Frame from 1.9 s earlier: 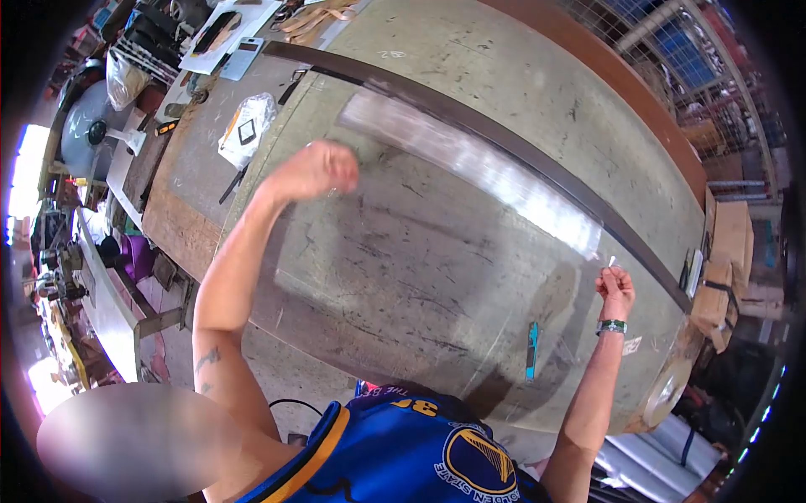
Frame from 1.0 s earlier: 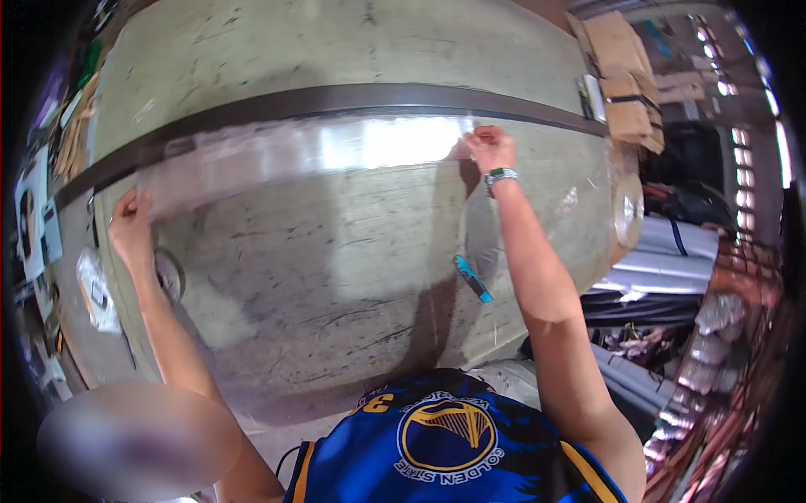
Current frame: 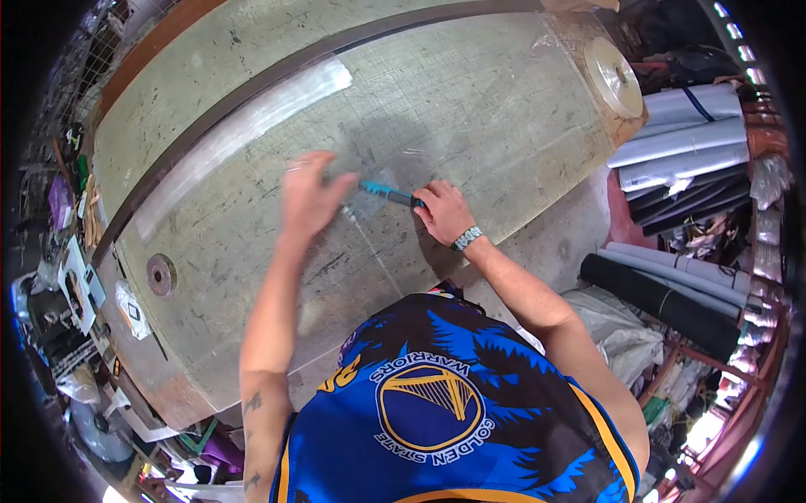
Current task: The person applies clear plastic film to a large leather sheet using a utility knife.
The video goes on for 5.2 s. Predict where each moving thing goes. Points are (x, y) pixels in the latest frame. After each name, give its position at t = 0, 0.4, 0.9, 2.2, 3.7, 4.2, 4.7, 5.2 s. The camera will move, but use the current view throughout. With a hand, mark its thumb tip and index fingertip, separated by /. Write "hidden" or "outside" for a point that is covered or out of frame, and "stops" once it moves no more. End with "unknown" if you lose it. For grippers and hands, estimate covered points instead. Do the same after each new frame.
teal utility knife: (392, 194) (436, 212) (492, 179) stops
clear plastic film strip: (409, 170) (473, 123) (471, 152) (229, 300) (253, 286) (260, 278) (261, 288) (267, 269)
left hand: (344, 176)/(326, 156) (408, 168)/(396, 160) (398, 245)/(388, 227) (174, 344)/(171, 347) (168, 344)/(164, 347) (163, 342)/(162, 347) (337, 224)/(353, 203) (338, 228)/(360, 205)
right hand: (420, 210)/(418, 197) (471, 203)/(465, 197) (404, 234)/(379, 211) (334, 215)/(337, 212) (374, 190)/(380, 182) (374, 192)/(381, 178) (372, 193)/(380, 175) (380, 180)/(377, 157)

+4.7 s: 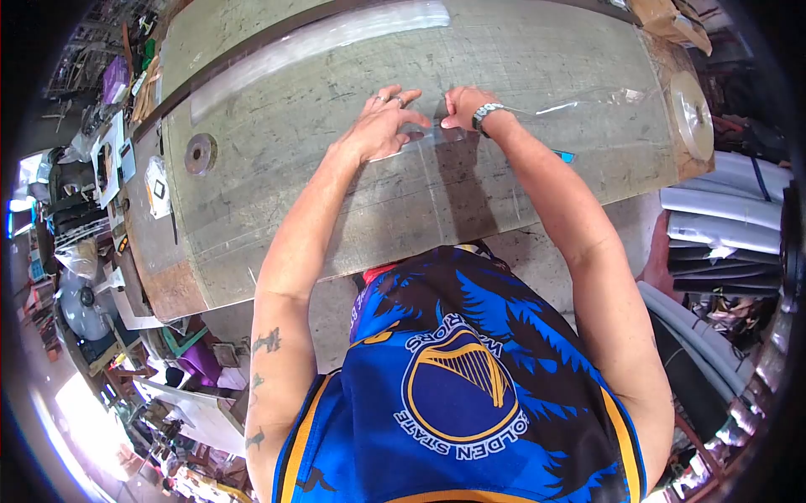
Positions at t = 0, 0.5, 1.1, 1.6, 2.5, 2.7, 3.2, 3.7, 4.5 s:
teal utility knife: (563, 156) (563, 156) (534, 159) (502, 195) (446, 154) (442, 151) (499, 141) (466, 116) (483, 131)
clear plastic film strip: (302, 182) (314, 163) (313, 172) (296, 171) (278, 181) (280, 176) (290, 186) (281, 196) (286, 183)
left hand: (402, 141)/(424, 125) (401, 148)/(429, 132) (399, 150)/(428, 132) (397, 147)/(426, 129) (393, 145)/(427, 127) (394, 145)/(427, 126) (383, 170)/(422, 146) (381, 202)/(365, 177) (329, 165)/(325, 161)
right hand: (444, 125)/(456, 112) (456, 114)/(459, 94) (546, 165)/(548, 155) (483, 176)/(478, 187) (417, 137)/(420, 136) (413, 136)/(419, 137) (482, 145)/(478, 133) (464, 137)/(466, 112) (337, 146)/(342, 143)

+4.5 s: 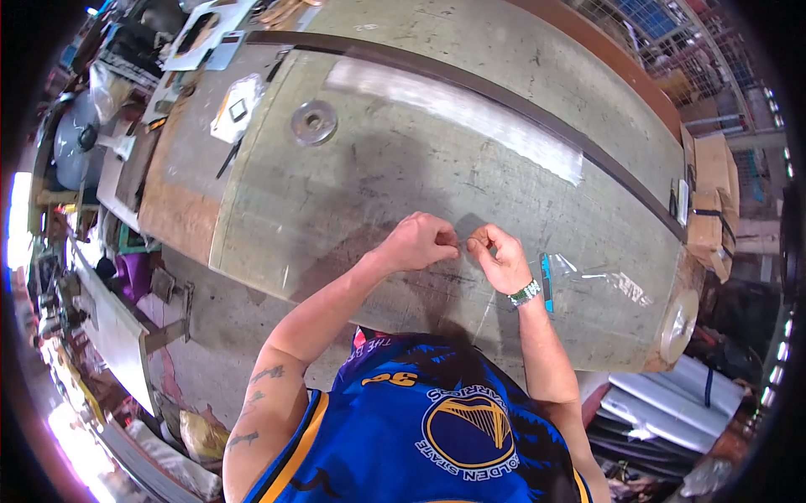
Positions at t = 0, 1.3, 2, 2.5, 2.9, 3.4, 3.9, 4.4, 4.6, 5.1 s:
teal utility knife: (547, 283) (547, 283) (547, 283) (534, 286) (533, 310) (554, 313) stops
clear plastic film strip: (403, 236) (448, 109) (457, 119) hidden hidden hidden hidden hidden hidden hidden
clear plastic film strip: hidden hidden hidden (586, 279) (600, 286) (605, 279) (565, 271) (540, 263) (534, 259) (570, 282)
left hand: (456, 254)/(450, 245) (339, 72)/(328, 72) (335, 66)/(325, 66) (558, 275)/(563, 251) (567, 268)/(563, 261) (537, 239)/(530, 245) (449, 175)/(459, 182) (462, 204)/(443, 184) (590, 313)/(601, 272) (580, 319)/(584, 301)
right hand: (470, 244)/(474, 243) (583, 174)/(585, 179) (586, 219)/(587, 221) (543, 304)/(548, 292) (556, 326)/(559, 315) (625, 291)/(633, 282) (587, 300)/(593, 290) (582, 305)/(582, 299) (585, 311)/(583, 309) (603, 302)/(597, 300)

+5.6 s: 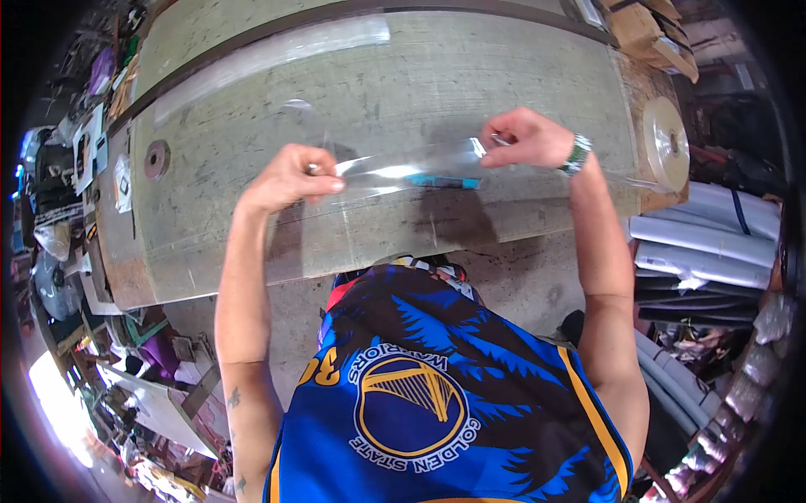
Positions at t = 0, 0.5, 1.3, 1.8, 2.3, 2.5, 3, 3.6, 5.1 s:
clear plastic film strip: (405, 167) (303, 191) (198, 224) (196, 216) (197, 213) (196, 213) (206, 203) (228, 196) (242, 192)
left hand: (344, 188)/(335, 185) (214, 227)/(218, 218) (144, 246)/(142, 246) (142, 235)/(135, 240) (139, 231)/(133, 236) (138, 231)/(132, 234) (142, 230)/(139, 234) (141, 228)/(138, 231) (324, 170)/(347, 155)
right hand: (483, 159)/(488, 151) (722, 49)/(714, 34) (338, 166)/(344, 165) (352, 162)/(360, 161) (362, 157)/(368, 156) (361, 158)/(365, 157) (349, 160)/(363, 159) (366, 164)/(384, 154) (435, 192)/(437, 181)

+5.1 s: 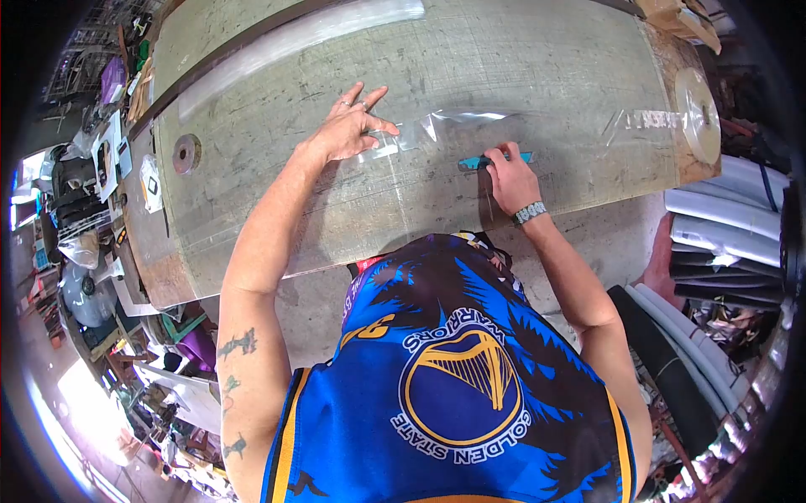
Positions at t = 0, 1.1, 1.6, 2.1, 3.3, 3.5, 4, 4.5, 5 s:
teal utility knife: (491, 161) (408, 163) (403, 155) (453, 180) (472, 135) (475, 130) (475, 130) (475, 130) (465, 129)
clear plastic film strip: (287, 176) (265, 187) (266, 187) (278, 189) (303, 162) (293, 107) (264, 54) (297, 58) hidden
left hand: (372, 148)/(396, 131) (371, 145)/(394, 129) (369, 143)/(395, 128) (364, 152)/(395, 129) (292, 183)/(288, 177) (220, 179)/(219, 175) (183, 104)/(178, 109) (184, 109)/(179, 110) (431, 98)/(424, 71)
right hand: (490, 166)/(491, 155) (387, 153)/(392, 151) (380, 144)/(388, 142) (422, 175)/(424, 168) (365, 108)/(369, 104) (418, 17)/(422, 21) outside (450, 0)/(460, 2) (470, 143)/(471, 127)

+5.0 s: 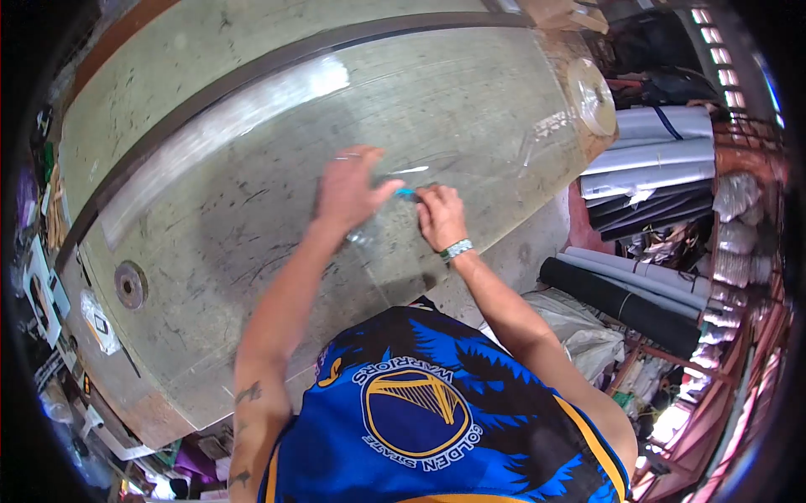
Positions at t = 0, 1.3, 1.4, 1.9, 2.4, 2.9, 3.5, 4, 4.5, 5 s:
teal utility knife: (411, 194) (447, 205) (447, 205) (447, 205) (447, 205) (447, 205) (447, 205) (447, 205) (447, 205) hidden
clear plastic film strip: (428, 176) (246, 305) (235, 390) (225, 322) (200, 355) (199, 336) (196, 339) (207, 339) (239, 297) (239, 288)
right hand: (423, 208)/(421, 194) (418, 295)/(433, 260) (405, 318)/(414, 292) (235, 363)/(211, 330) (252, 341)/(254, 331) (269, 288)/(277, 282) (266, 282)/(275, 278) (280, 275)/(292, 269) (363, 223)/(373, 214) (369, 210)/(380, 198)

